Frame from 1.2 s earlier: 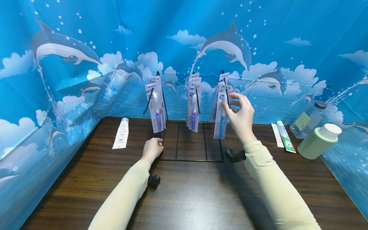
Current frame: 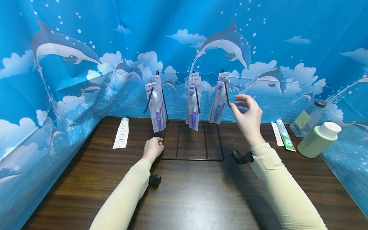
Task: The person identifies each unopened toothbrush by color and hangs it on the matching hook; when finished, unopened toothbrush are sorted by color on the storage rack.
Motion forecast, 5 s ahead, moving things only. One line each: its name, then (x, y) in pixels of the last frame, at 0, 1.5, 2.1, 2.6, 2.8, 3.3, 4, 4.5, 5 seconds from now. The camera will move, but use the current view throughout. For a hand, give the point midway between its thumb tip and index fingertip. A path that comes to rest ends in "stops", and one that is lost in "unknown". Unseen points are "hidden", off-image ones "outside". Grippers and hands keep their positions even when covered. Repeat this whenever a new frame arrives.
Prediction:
blue toothbrush in blister pack: hidden (282, 199) (284, 197) (281, 182) (278, 172) (262, 147) (234, 132) (226, 127) (224, 119)
right hand: (230, 100) (269, 172) (271, 173) (274, 158) (276, 150) (267, 134) (237, 120) (226, 114) (223, 106)

